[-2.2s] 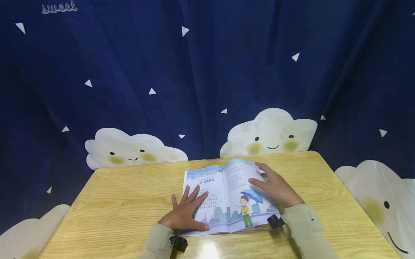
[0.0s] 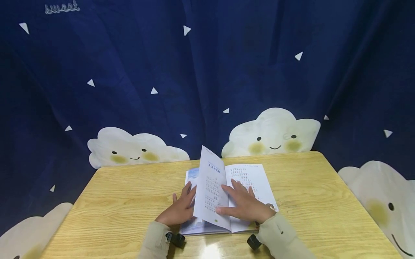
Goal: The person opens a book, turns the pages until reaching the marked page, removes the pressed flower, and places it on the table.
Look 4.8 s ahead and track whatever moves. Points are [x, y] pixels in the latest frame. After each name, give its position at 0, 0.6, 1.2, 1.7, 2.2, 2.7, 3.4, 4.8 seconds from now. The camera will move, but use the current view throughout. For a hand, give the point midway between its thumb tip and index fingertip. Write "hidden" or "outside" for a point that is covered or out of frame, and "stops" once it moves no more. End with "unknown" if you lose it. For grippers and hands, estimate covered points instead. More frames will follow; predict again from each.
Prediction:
left hand: [204, 194] [188, 175] [204, 189] [212, 205] unknown
right hand: [222, 196] [219, 199] [216, 204] [216, 204] [221, 197] [246, 178] [250, 181] unknown

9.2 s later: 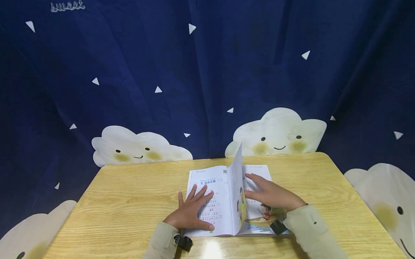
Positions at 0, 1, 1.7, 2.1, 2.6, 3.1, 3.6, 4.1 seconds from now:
left hand: [215, 209] [195, 178] [193, 175] [201, 180] [213, 197] unknown
right hand: [246, 182] [226, 198] [221, 203] [220, 205] [219, 206] [220, 206] [226, 197] [246, 178]

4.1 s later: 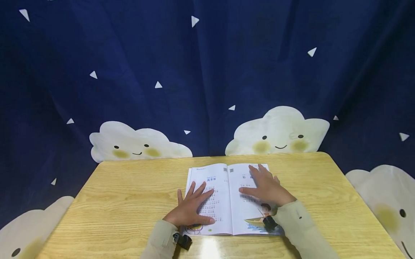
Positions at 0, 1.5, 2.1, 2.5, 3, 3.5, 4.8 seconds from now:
right hand: [246, 177] [254, 180] [253, 180] unknown

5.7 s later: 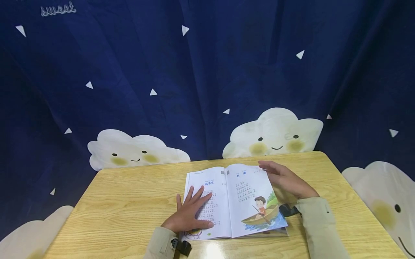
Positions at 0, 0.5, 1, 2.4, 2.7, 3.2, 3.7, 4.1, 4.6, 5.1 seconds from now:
right hand: [262, 168] [258, 172] [241, 181] unknown

